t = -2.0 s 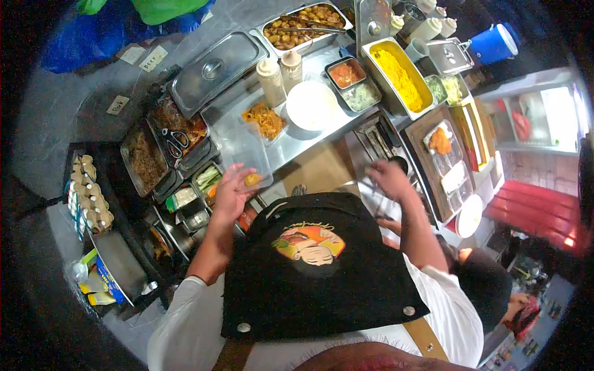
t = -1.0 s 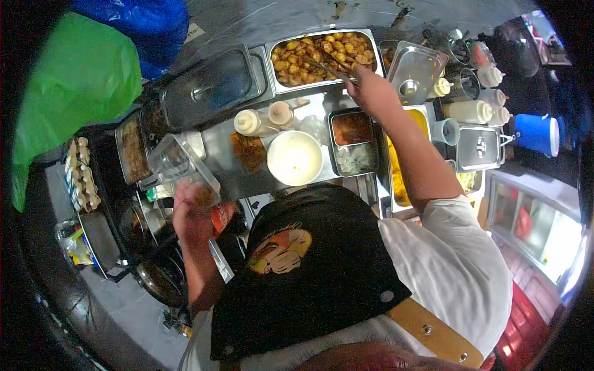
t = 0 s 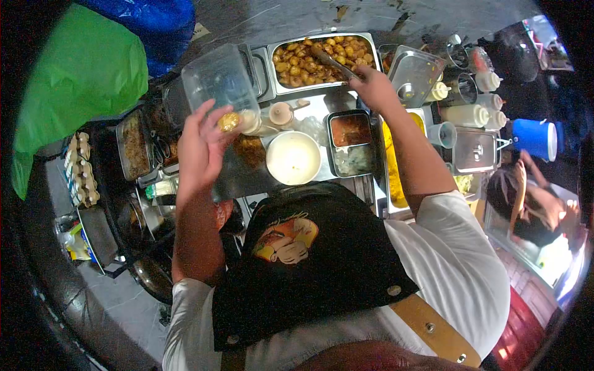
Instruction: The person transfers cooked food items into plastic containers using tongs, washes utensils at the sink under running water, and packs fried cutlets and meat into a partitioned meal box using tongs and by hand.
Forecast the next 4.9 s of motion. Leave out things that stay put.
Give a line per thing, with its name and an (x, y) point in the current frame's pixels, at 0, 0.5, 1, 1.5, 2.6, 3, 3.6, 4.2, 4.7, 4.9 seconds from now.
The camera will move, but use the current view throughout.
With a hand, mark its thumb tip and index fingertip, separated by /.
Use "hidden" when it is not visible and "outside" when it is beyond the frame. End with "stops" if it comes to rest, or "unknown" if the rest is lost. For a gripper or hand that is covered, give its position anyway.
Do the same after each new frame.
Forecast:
clear plastic food container: (221, 91) (263, 55) (224, 72) (218, 78) (244, 74) (281, 61) (202, 99) (200, 107) (215, 102) (225, 96)
metal tongs: (338, 65) (295, 61) (353, 63) (346, 59) (355, 54) (320, 55) (341, 78) (335, 83) (334, 80) (342, 65)
left hand: (199, 111)/(215, 102) (233, 64)/(250, 67) (196, 84)/(211, 88) (188, 96)/(207, 94) (218, 85)/(230, 88) (249, 71)/(269, 71) (175, 127)/(195, 121) (174, 137)/(194, 128) (183, 126)/(203, 119) (197, 115)/(215, 110)
right hand: (354, 79)/(359, 72) (338, 81)/(339, 71) (367, 82)/(377, 72) (360, 72)/(364, 61) (379, 70)/(377, 59) (358, 74)/(356, 59) (360, 87)/(359, 71) (351, 90)/(351, 76) (356, 81)/(355, 68) (373, 71)/(367, 65)

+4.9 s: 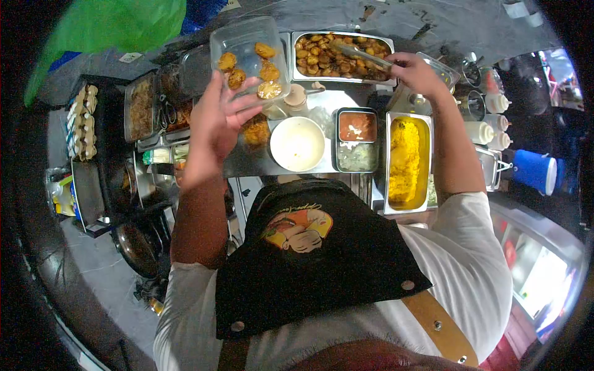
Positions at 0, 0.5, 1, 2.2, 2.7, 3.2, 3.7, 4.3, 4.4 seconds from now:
clear plastic food container: (249, 61) (282, 52) (224, 70) (262, 64) (236, 75) (225, 80) (230, 75) (235, 73) (238, 72)
metal tongs: (364, 56) (347, 32) (355, 68) (319, 44) (342, 67) (343, 70) (341, 66) (345, 66) (355, 66)
left hand: (218, 73)/(235, 74) (247, 57)/(264, 61) (193, 91)/(215, 85) (228, 70)/(249, 75) (203, 88)/(224, 87) (196, 97)/(216, 93) (197, 93)/(217, 89) (202, 88)/(222, 85) (205, 86)/(225, 84)
right hand: (391, 69)/(386, 63) (386, 53)/(382, 41) (369, 79)/(369, 63) (366, 63)/(359, 46) (359, 78)/(365, 68) (357, 80)/(364, 72) (357, 78)/(363, 70) (366, 75)/(369, 84) (371, 76)/(375, 85)

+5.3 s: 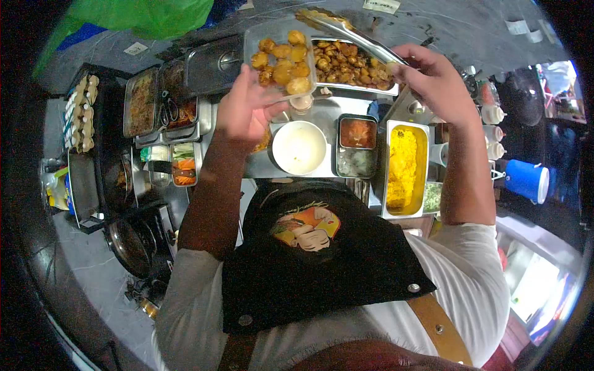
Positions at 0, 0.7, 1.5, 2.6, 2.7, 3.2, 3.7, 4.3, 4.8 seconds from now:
clear plastic food container: (279, 60) (280, 65) (219, 81) (222, 77) (223, 76) (259, 61) (271, 61) (217, 86) (224, 85)
metal tongs: (355, 37) (314, 55) (345, 67) (337, 70) (342, 69) (366, 47) (368, 45) (342, 76) (337, 72)
left hand: (244, 67)/(265, 71) (244, 70)/(264, 74) (188, 100)/(211, 92) (190, 93)/(211, 87) (193, 92)/(213, 87) (227, 69)/(246, 72) (235, 71)/(257, 72) (187, 105)/(208, 98) (195, 102)/(217, 97)
right hand: (395, 72)/(389, 66) (352, 84)/(352, 61) (365, 79)/(368, 69) (357, 78)/(357, 74) (364, 81)/(362, 82) (398, 71)/(389, 67) (402, 73)/(399, 56) (353, 81)/(359, 72) (353, 79)/(356, 70)

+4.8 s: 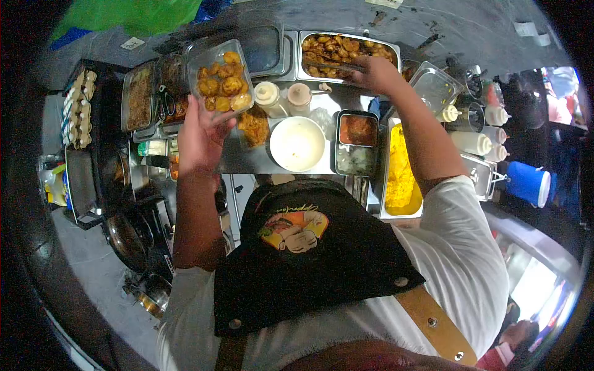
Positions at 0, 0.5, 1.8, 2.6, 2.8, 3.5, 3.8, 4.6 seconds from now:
clear plastic food container: (220, 81) (236, 66) (273, 69) (272, 72) (254, 71) (226, 79) (229, 77) (243, 69)
metal tongs: (339, 68) (349, 61) (315, 75) (337, 65) (371, 48) (347, 69) (340, 72) (350, 63)
left hand: (190, 98)/(212, 93) (205, 85)/(225, 80) (237, 74)/(260, 73) (234, 77)/(262, 73) (214, 79)/(242, 72) (190, 95)/(216, 86) (192, 94)/(218, 84) (209, 84)/(227, 75)
right hand: (355, 75)/(359, 66) (374, 75)/(369, 77) (366, 89)/(358, 58) (380, 96)/(372, 68) (409, 71)/(404, 55) (364, 75)/(365, 65) (361, 80)/(365, 72) (379, 73)/(376, 72)

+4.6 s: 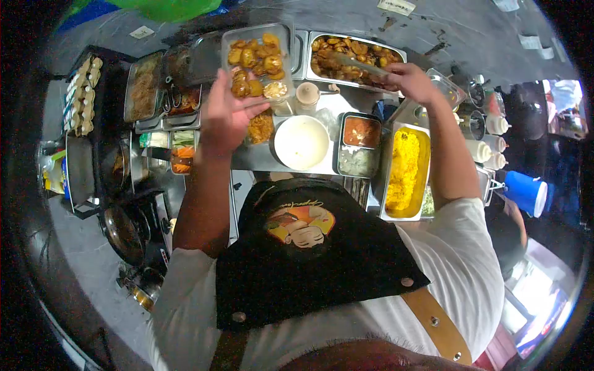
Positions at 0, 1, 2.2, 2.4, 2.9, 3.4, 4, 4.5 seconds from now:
clear plastic food container: (257, 64) (244, 69) (235, 75) (245, 72) (291, 66) (295, 73) (292, 71) (282, 70)
metal tongs: (360, 66) (385, 80) (361, 75) (362, 74) (382, 40) (338, 65) (349, 72) (355, 57)
left hand: (223, 76)/(239, 69) (207, 81)/(232, 70) (201, 85)/(225, 75) (209, 82)/(232, 76) (257, 66)/(281, 64) (260, 75)/(289, 64) (255, 67)/(284, 61) (244, 68)/(276, 61)
right hand: (388, 77)/(385, 76) (403, 95)/(403, 80) (376, 86)/(379, 76) (383, 86)/(386, 79) (417, 66)/(408, 56) (379, 89)/(374, 72) (380, 89)/(376, 65) (394, 89)/(391, 70)

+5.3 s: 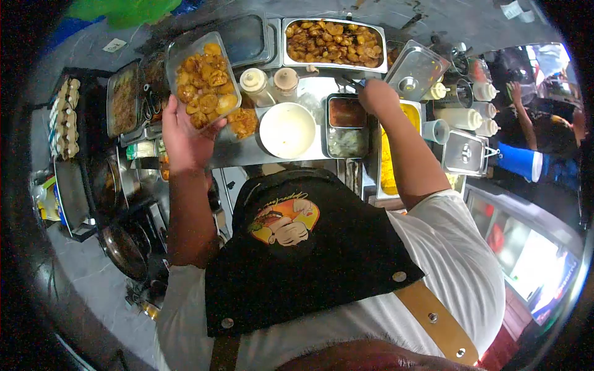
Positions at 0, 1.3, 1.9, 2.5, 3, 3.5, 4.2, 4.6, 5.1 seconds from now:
clear plastic food container: (204, 82) (209, 82) (242, 79) (208, 90) (203, 100) (232, 89) (247, 92) (250, 93) (212, 108)
metal tongs: (350, 83) (354, 83) (312, 70) (359, 48) (350, 44) (307, 43) (311, 49) (311, 64) (366, 49)
left hand: (171, 98)/(197, 80) (176, 96)/(203, 79) (204, 85)/(233, 71) (193, 105)/(203, 85) (174, 116)/(195, 98) (205, 97)/(226, 81) (212, 97)/(241, 84) (222, 95)/(249, 84) (186, 124)/(207, 108)
right hand: (367, 92)/(370, 92) (372, 90)/(375, 89) (358, 89)/(356, 70) (385, 66)/(384, 52) (368, 60)/(372, 51) (348, 63)/(345, 59) (359, 67)/(358, 53) (361, 75)/(358, 58) (390, 61)/(391, 55)

